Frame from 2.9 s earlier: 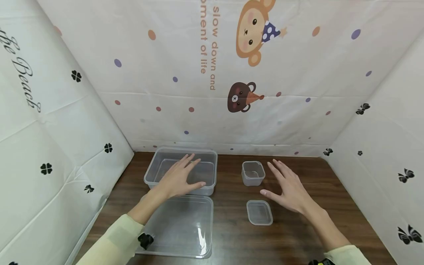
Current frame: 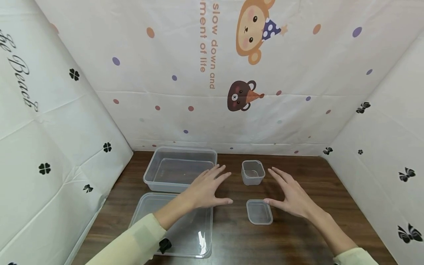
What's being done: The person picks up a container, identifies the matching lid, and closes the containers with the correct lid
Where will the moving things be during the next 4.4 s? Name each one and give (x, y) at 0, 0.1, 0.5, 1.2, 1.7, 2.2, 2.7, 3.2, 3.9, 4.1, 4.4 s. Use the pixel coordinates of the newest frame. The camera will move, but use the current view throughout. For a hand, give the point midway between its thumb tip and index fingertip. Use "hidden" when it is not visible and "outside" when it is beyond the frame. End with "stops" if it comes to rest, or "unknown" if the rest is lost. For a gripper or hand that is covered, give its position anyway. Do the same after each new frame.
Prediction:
left hand: (233, 188) (234, 189) (238, 193) (243, 200) (245, 203) (249, 205) (251, 208) (253, 211) (254, 214) stops
right hand: (270, 186) (269, 186) (268, 188) (266, 191) (268, 193) (269, 197) (267, 199) (267, 203) (263, 209) stops

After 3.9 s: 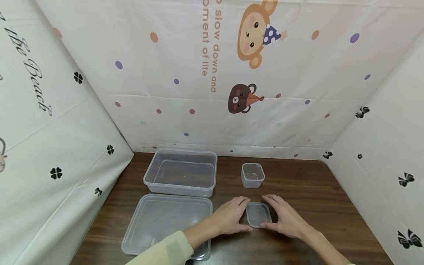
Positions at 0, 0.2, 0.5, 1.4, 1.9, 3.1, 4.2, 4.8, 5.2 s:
small clear square plastic lid: (259, 215) (259, 215) (259, 215) (259, 215) (259, 215) (259, 214) (256, 213) (254, 211) (252, 209)

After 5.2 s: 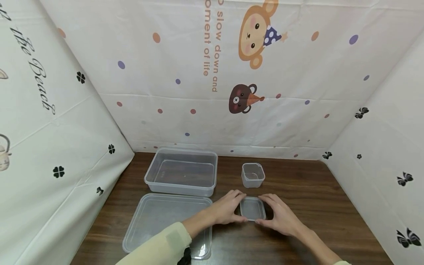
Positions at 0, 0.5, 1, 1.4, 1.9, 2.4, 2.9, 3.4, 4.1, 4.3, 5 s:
small clear square plastic lid: (252, 208) (252, 207) (252, 203) (251, 202) (251, 200) (250, 199) (250, 197) (251, 196) (251, 195) (251, 194) (250, 191)
left hand: (249, 209) (248, 207) (248, 203) (247, 201) (245, 199) (245, 199) (244, 198) (243, 196) (243, 194) stops
right hand: (259, 211) (258, 209) (260, 205) (260, 204) (261, 201) (261, 202) (262, 202) (263, 201) (262, 200) (263, 199) (265, 196)

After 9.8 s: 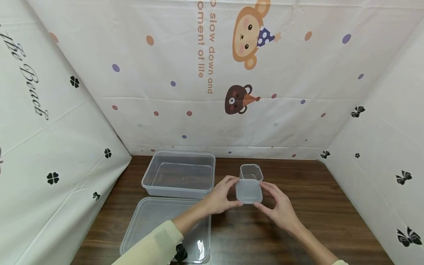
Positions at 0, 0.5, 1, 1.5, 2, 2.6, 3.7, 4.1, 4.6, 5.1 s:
small clear square plastic lid: (249, 191) (249, 190) (250, 187) (252, 185) (253, 182) (254, 179) (254, 172) stops
left hand: (243, 193) (243, 191) (244, 188) (246, 186) (248, 183) (249, 179) (249, 173) stops
right hand: (259, 195) (259, 194) (260, 191) (262, 189) (262, 186) (263, 182) (263, 175) stops

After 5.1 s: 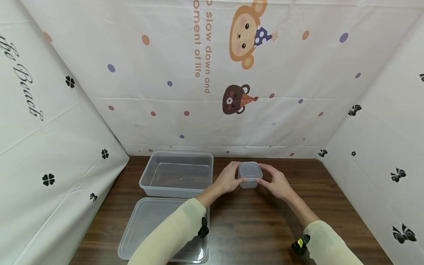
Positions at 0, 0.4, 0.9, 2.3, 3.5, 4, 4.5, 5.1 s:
left hand: (246, 171) (245, 172) (246, 172) (246, 173) (243, 173) (239, 174) (230, 174) (204, 175)
right hand: (260, 173) (259, 174) (260, 175) (259, 176) (260, 175) (254, 174) (245, 176) (238, 180)

